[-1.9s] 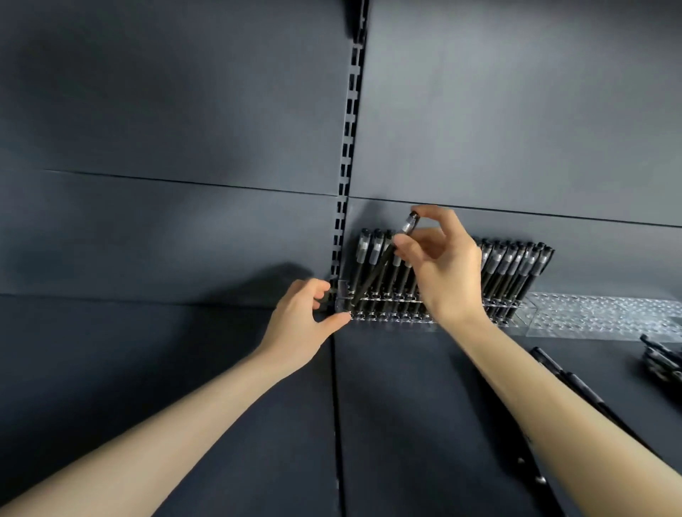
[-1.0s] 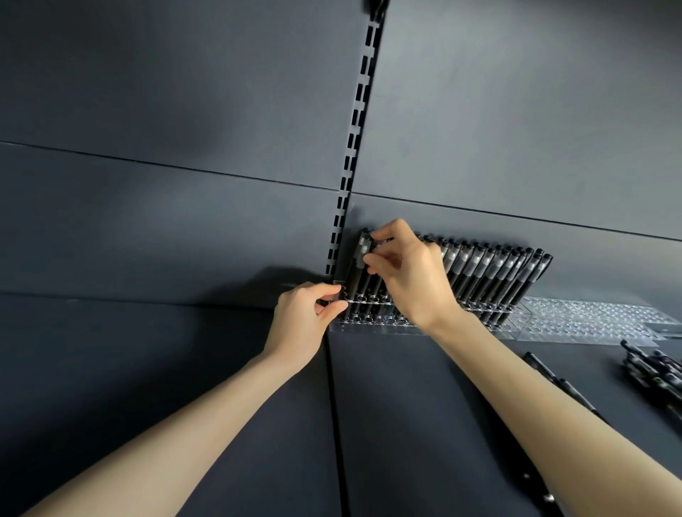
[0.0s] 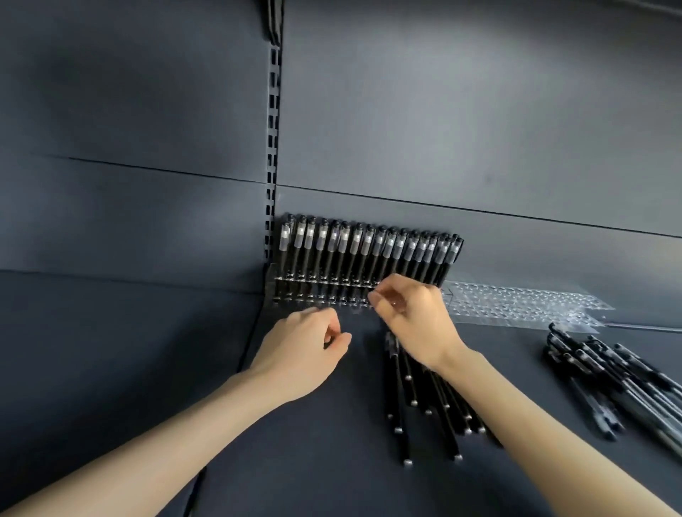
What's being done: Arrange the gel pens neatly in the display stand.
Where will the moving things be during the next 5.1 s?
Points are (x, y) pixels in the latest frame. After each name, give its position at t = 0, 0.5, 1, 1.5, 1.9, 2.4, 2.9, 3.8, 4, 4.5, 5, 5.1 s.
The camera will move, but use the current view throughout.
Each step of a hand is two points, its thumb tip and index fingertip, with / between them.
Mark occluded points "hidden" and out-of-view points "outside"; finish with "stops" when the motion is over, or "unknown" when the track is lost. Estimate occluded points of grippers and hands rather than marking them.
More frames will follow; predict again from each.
black gel pen: hidden hidden (390, 357) (384, 309) (336, 259) (310, 244) (298, 261) stops
black gel pen: hidden hidden (382, 358) (372, 304) (299, 267) (261, 258) (262, 263) (322, 239) (317, 240) (309, 261) stops
left hand: (350, 327)/(338, 336) (420, 366)/(389, 352) (407, 356)/(390, 386) (384, 319)/(390, 341) (294, 277)/(287, 302) (250, 262)/(261, 290) (251, 267)/(262, 292) (286, 279)/(270, 260) (289, 282)/(276, 260) (282, 274)/(276, 268) (283, 276)/(270, 269) (281, 280)/(265, 276)
right hand: (372, 292)/(372, 297) (442, 372)/(427, 348) (444, 373)/(428, 342) (413, 282)/(417, 290) (349, 236)/(362, 212) (320, 222)/(325, 197) (306, 242)/(305, 221) (332, 213)/(341, 195) (325, 211)/(333, 195) (319, 234)/(317, 217) (318, 239)/(318, 222) (321, 239)/(323, 225)

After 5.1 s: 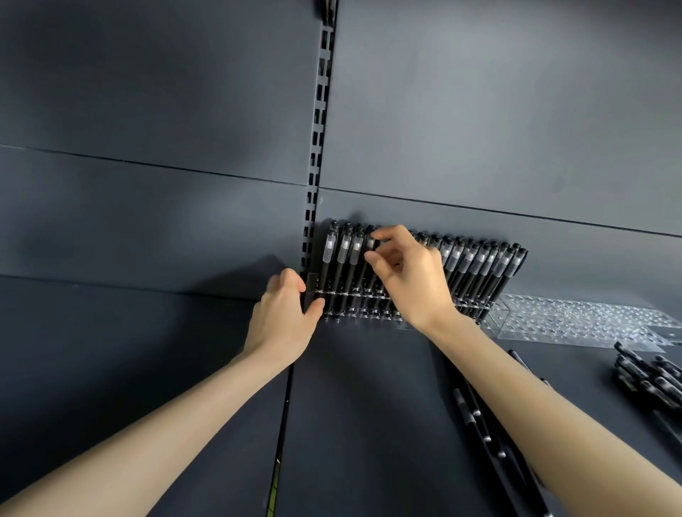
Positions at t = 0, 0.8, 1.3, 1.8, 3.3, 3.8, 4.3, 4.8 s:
black gel pen: hidden hidden (452, 398) (503, 349) (379, 253) (363, 277) stops
black gel pen: hidden hidden (439, 399) (473, 394) (316, 264) (319, 268) (371, 283) (399, 259)
left hand: (320, 293)/(302, 287) (523, 407)/(461, 379) (486, 397)/(473, 408) (523, 396)/(523, 366) (320, 273)/(323, 293) (321, 278)/(331, 297) (361, 297)/(372, 328) (328, 288)/(307, 264)
right hand: (369, 249)/(371, 233) (530, 413)/(505, 377) (538, 410)/(512, 378) (543, 363)/(526, 357) (385, 220)/(404, 208) (375, 252)/(373, 234) (383, 255)/(393, 239) (409, 231)/(427, 214)

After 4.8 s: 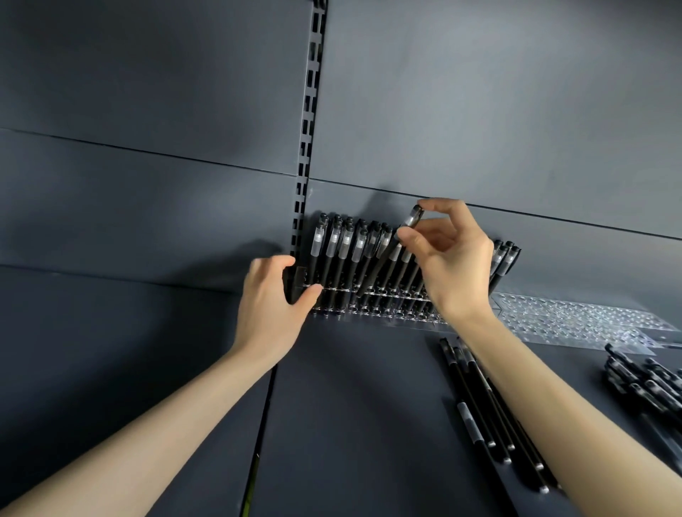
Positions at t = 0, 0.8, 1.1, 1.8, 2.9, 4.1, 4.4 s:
black gel pen: (388, 253) (364, 274) stops
black gel pen: hidden hidden hidden hidden hidden (489, 317) (434, 280)
black gel pen: hidden hidden hidden (488, 485) (455, 486) (475, 357) (360, 283)
left hand: (315, 282)/(294, 257) (302, 280)/(296, 267) (304, 281)/(298, 268) (466, 399)/(433, 382) (479, 442)/(460, 417) (514, 344)/(513, 343) (388, 265)/(387, 280)
right hand: (398, 224)/(416, 206) (377, 248)/(376, 225) (377, 250)/(374, 227) (492, 352)/(484, 351) (532, 427)/(501, 384) (514, 294)/(526, 298) (464, 239)/(464, 228)

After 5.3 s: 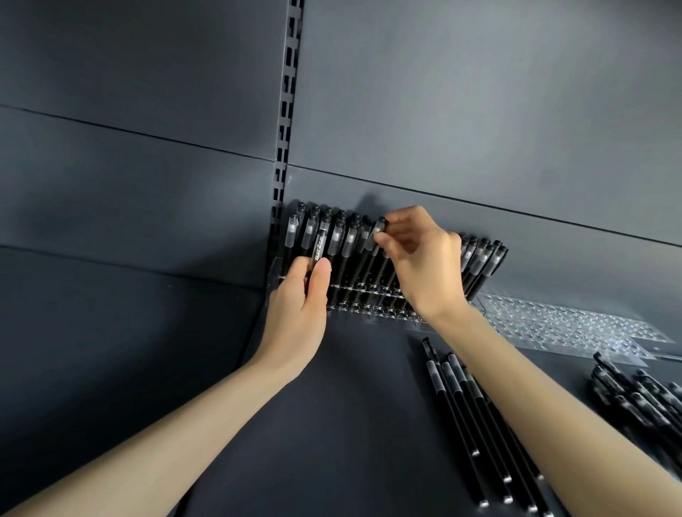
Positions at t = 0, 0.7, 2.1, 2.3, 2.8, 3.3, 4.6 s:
black gel pen: (313, 267) (336, 277) (369, 271) stops
left hand: (323, 256)/(322, 282) (340, 271)/(346, 293) (336, 325)/(328, 296) (334, 335)/(326, 300) (423, 362)/(402, 344) (478, 398)/(434, 372) (379, 284)/(367, 317)
right hand: (380, 230)/(386, 218) (378, 234)/(382, 229) (385, 244)/(386, 230) (385, 245)/(387, 228) (448, 296)/(445, 301) (490, 403)/(468, 364) (461, 242)/(475, 223)

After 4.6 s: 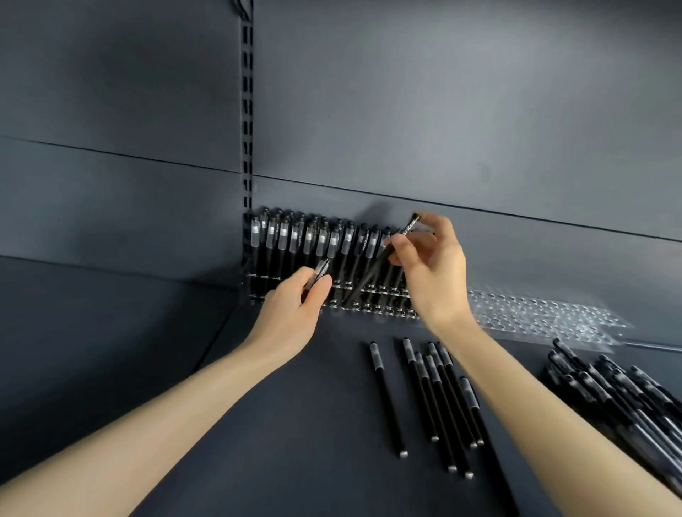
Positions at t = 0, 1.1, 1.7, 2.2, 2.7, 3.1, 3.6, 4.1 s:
black gel pen: (380, 261) (345, 261) (341, 267) stops
black gel pen: (306, 290) (295, 280) (304, 279) (345, 283) (369, 245) (356, 264) (354, 272) (348, 271)
left hand: (325, 273)/(316, 303) (302, 265)/(305, 287) (306, 271)/(311, 294) (336, 293)/(342, 307) (315, 315)/(310, 287) (316, 315)/(310, 286) (315, 327)/(309, 292) (341, 315)/(332, 312)
right hand: (397, 233)/(407, 216) (356, 238)/(359, 215) (353, 245)/(352, 224) (352, 259)/(361, 240) (380, 220)/(393, 203) (364, 241)/(367, 221) (364, 243)/(365, 225) (373, 257)/(374, 247)

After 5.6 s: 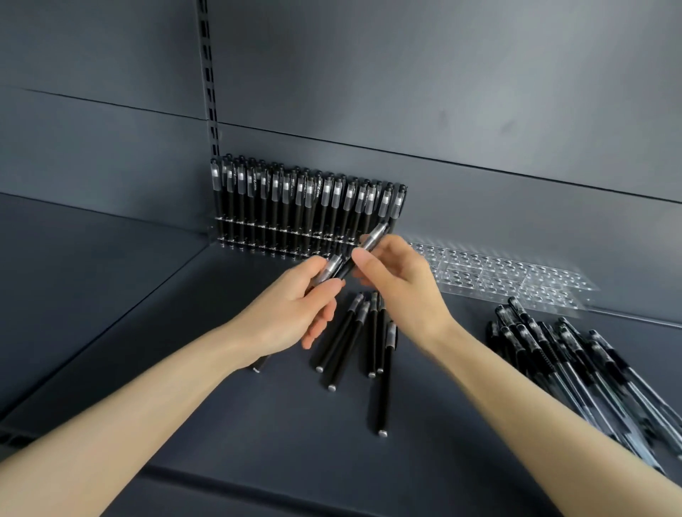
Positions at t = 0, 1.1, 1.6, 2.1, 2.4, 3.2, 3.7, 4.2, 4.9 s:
black gel pen: (348, 263) (317, 214) (318, 216) stops
black gel pen: (302, 304) (276, 218) (276, 219) (308, 232) (322, 228) (333, 216) (332, 223) stops
left hand: (340, 277)/(337, 290) (276, 204)/(273, 229) (274, 204)/(279, 223) (298, 226)/(311, 244) (302, 236)/(319, 250) (291, 255)/(290, 244) (292, 257)/(290, 246) (302, 256)/(300, 263) (369, 328)/(344, 306)
right hand: (356, 251)/(357, 257) (325, 186)/(331, 165) (329, 189)/(332, 172) (302, 201)/(309, 190) (317, 209)/(329, 187) (335, 191)/(341, 171) (338, 193)/(339, 172) (347, 213)/(351, 202) (372, 323)/(366, 295)

